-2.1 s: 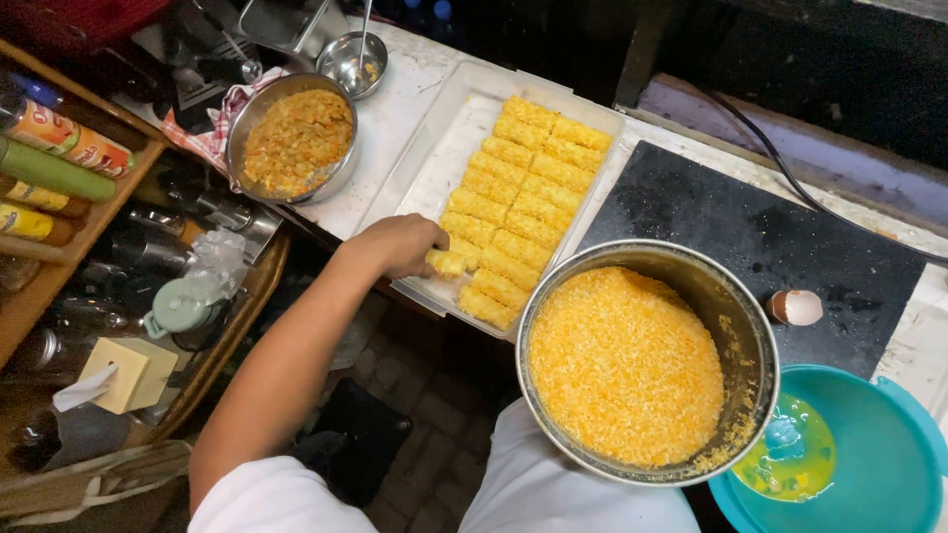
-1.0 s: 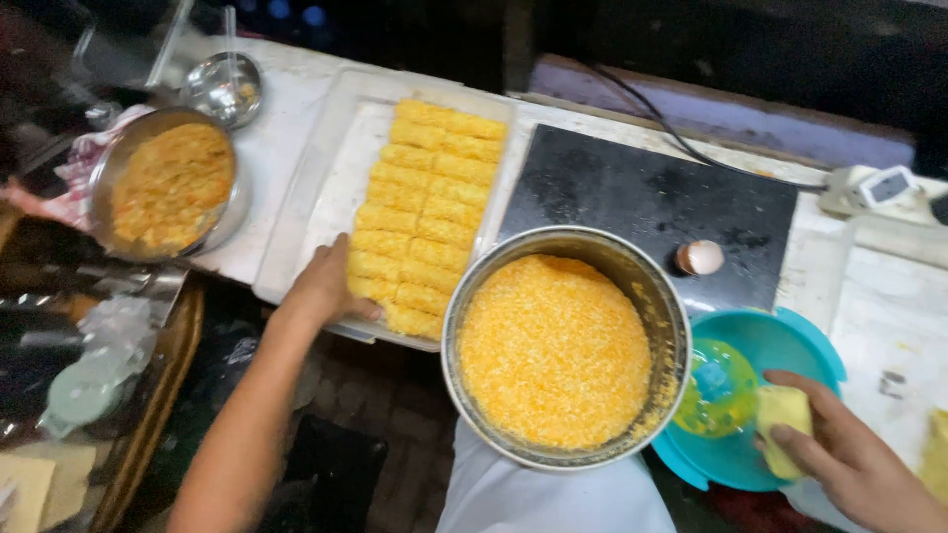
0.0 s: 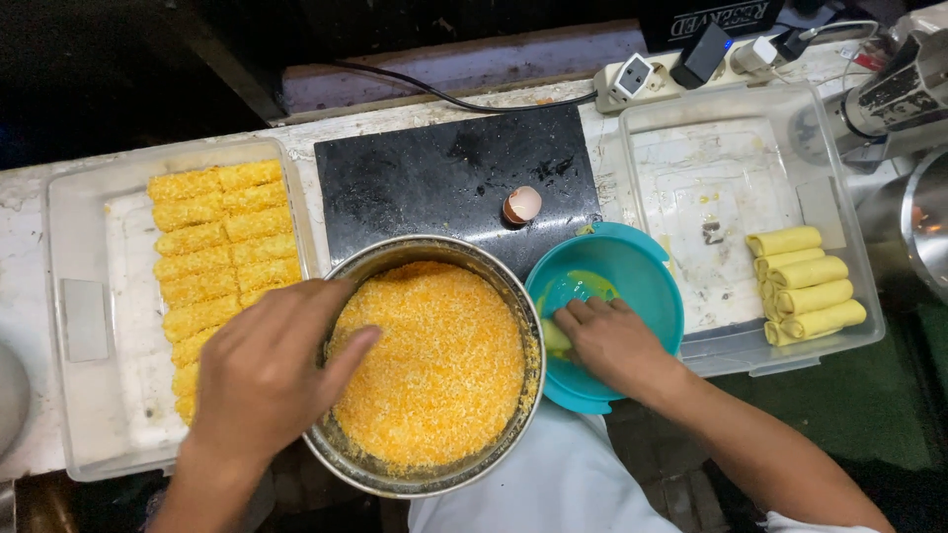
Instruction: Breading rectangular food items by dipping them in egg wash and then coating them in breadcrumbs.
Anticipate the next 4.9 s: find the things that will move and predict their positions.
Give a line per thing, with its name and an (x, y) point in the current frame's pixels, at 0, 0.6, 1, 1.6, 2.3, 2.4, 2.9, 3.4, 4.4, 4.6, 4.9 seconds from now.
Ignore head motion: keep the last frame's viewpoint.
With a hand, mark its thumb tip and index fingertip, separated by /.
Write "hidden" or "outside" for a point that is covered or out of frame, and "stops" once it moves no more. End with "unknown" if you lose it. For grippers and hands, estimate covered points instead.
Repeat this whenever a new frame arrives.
yellow filled roll: (557, 336) (549, 338) (552, 322) (621, 309) (624, 317) (612, 311) (632, 307) (654, 305) (444, 369) stops
left hand: (377, 332)/(345, 291) (456, 318)/(453, 302) (457, 318)/(456, 301) (447, 321)/(453, 300) (446, 325)/(450, 299) (447, 323)/(452, 299) (446, 321)/(446, 302) (441, 327)/(440, 304) (493, 298)/(490, 292) (496, 326)/(492, 343) (441, 408)/(491, 365)
right hand: (575, 353)/(570, 325) (569, 338)/(563, 315) (580, 325)/(570, 307) (639, 298)/(621, 291) (593, 336)/(588, 316) (579, 331)/(575, 315) (639, 317)/(638, 279) (679, 281)/(662, 273) (666, 305)/(679, 289) (636, 318)/(633, 299) (674, 294)/(672, 274)

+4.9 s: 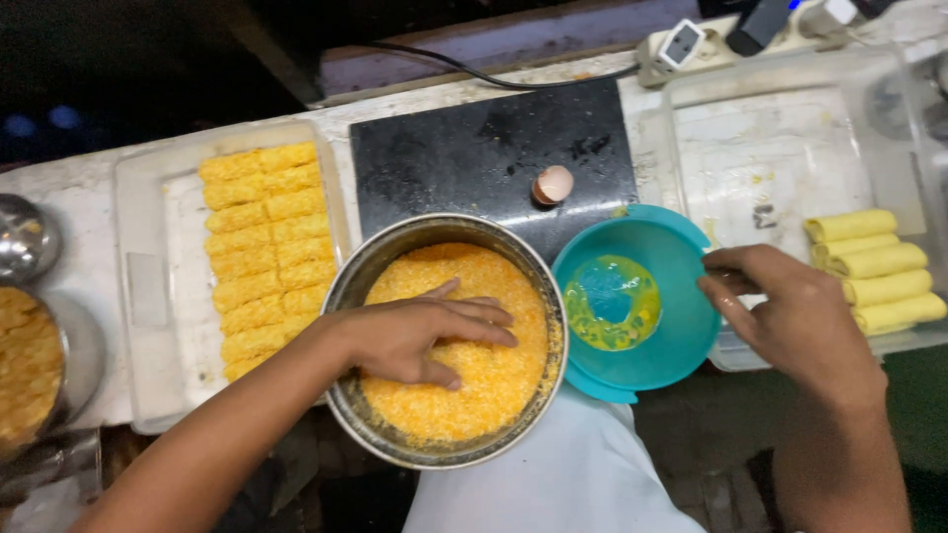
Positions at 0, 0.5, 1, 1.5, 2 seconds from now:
yellow filled roll: (469, 347) (474, 338) (480, 330) (472, 333) (474, 336)
left hand: (459, 390)/(511, 350) (488, 367)/(499, 314) (493, 356)/(497, 312) (479, 363)/(491, 313) (476, 365)/(490, 317)
right hand: (714, 284)/(713, 262) (664, 312)/(663, 316) (659, 312)/(663, 312) (583, 194)/(590, 191) (606, 163)/(600, 148)

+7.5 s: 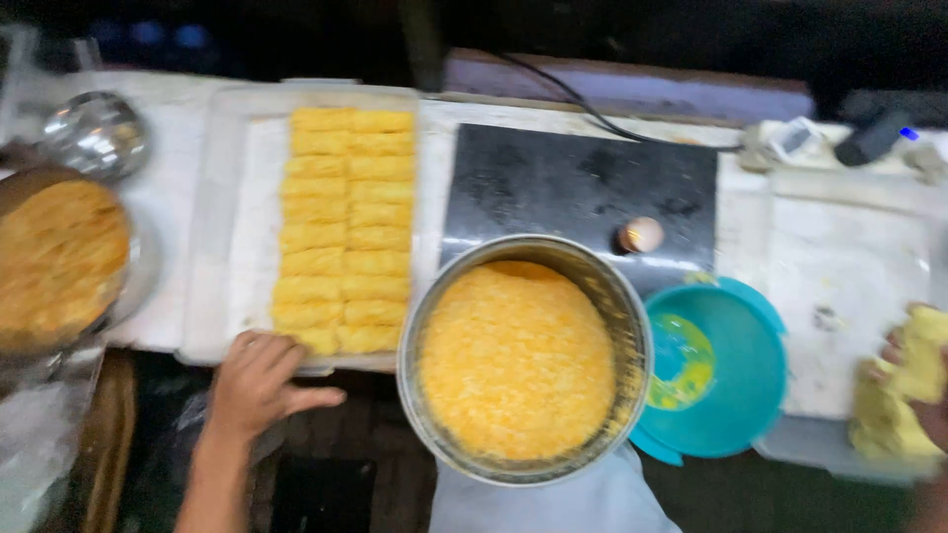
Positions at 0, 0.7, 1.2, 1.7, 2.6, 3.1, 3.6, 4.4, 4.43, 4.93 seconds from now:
yellow filled roll: (918, 343) (654, 384) (651, 378) (659, 372) (709, 378) (792, 402) (560, 411) hidden hidden hidden
left hand: (337, 391)/(300, 359) (615, 385)/(598, 349) (596, 353)/(572, 323) (593, 348)/(567, 323) (593, 352)/(564, 327) (576, 303)/(558, 306) (584, 302)/(576, 299) (586, 422)/(617, 379) (584, 427)/(612, 374) (605, 409)/(579, 364)
right hand: (928, 361)/(894, 321) (660, 399)/(662, 377) (661, 393)/(660, 366) (673, 393)/(669, 372) (685, 392)/(673, 361) (814, 405)/(811, 382) (636, 436)/(636, 432) (731, 393)/(727, 392) (730, 393)/(726, 392) (761, 414)/(761, 414)

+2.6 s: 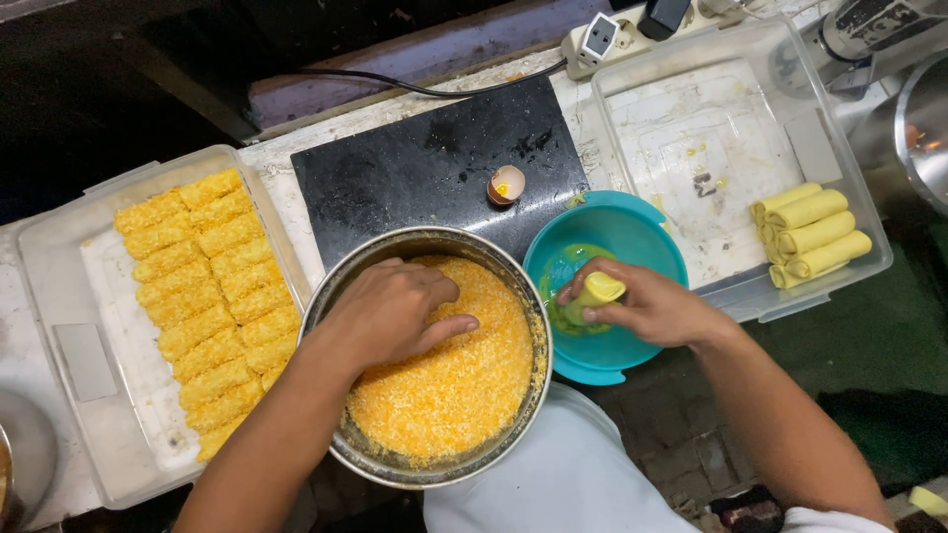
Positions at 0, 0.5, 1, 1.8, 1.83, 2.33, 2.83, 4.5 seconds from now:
yellow filled roll: (595, 293) (657, 285) (447, 397) hidden hidden hidden hidden (157, 442)
left hand: (475, 322)/(448, 308) (443, 283)/(432, 293) (461, 275)/(463, 273) (479, 394)/(500, 338) (480, 399)/(495, 336) (500, 370)/(483, 333) (487, 377)/(485, 336) (174, 438)/(167, 432)
right hand: (581, 315)/(562, 292) (676, 278)/(667, 259) (519, 388)/(521, 383) (616, 298)/(613, 298) (615, 298)/(612, 299) (644, 306)/(644, 306) (642, 309)/(641, 307) (712, 324)/(694, 286)

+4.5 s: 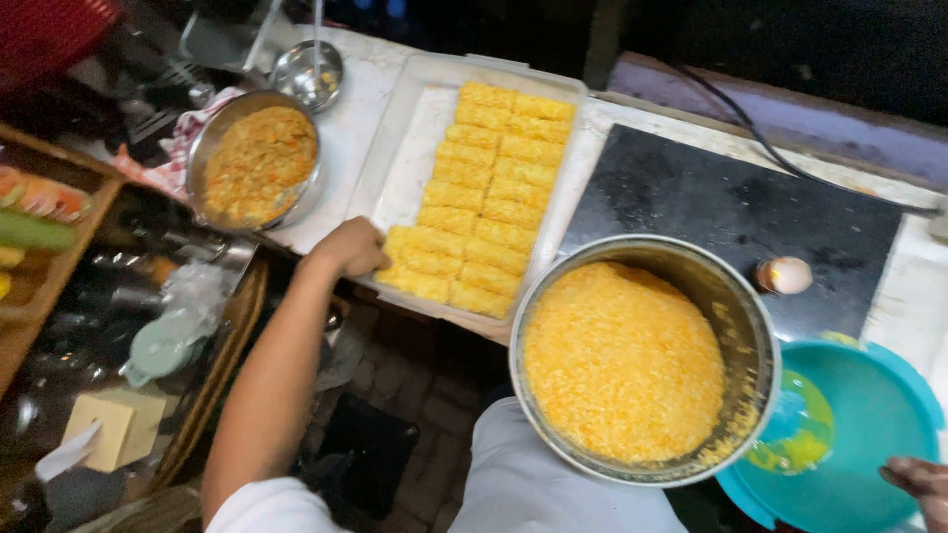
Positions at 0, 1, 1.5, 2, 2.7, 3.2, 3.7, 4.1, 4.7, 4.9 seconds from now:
yellow filled roll: hidden outside outside outside (809, 415) (849, 389) (792, 426) (792, 412) (896, 432) (902, 466)
left hand: (387, 261)/(380, 253) (654, 349)/(634, 336) (649, 337)/(628, 329) (661, 341)/(638, 335) (660, 351)/(635, 339) (659, 349)/(637, 338) (666, 351)/(649, 342) (666, 351)/(654, 343) (661, 348)/(654, 338) (654, 347)/(651, 337)
right hand: outside/(890, 506) outside outside (903, 458)/(885, 411) (766, 432)/(792, 406) (802, 425)/(829, 408) (780, 444)/(783, 424) (780, 440)/(782, 415) (860, 449)/(855, 423) (876, 481)/(860, 443)

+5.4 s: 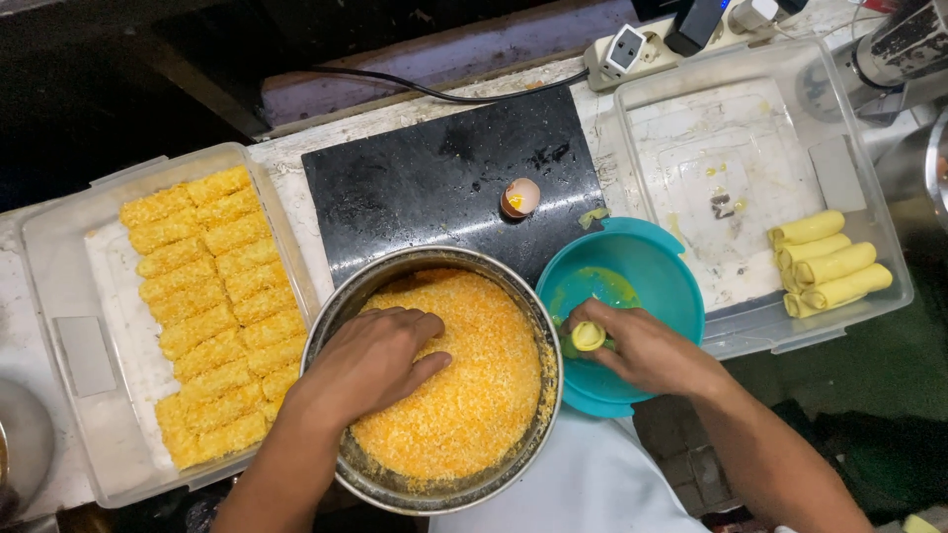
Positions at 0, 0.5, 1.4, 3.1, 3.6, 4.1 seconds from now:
yellow filled roll: (588, 338) (583, 343) hidden (106, 371) (126, 422) (141, 457)
yellow filled roll: (807, 228) (807, 228) (807, 228) hidden hidden (696, 313)
left hand: (443, 360)/(439, 343) (399, 327)/(434, 297) (478, 407)/(513, 378) (126, 410)/(103, 374) (129, 435)/(119, 431) (107, 421)/(129, 401)
right hand: (584, 349)/(569, 324) (600, 340)/(587, 320) (670, 329)/(666, 325) unknown

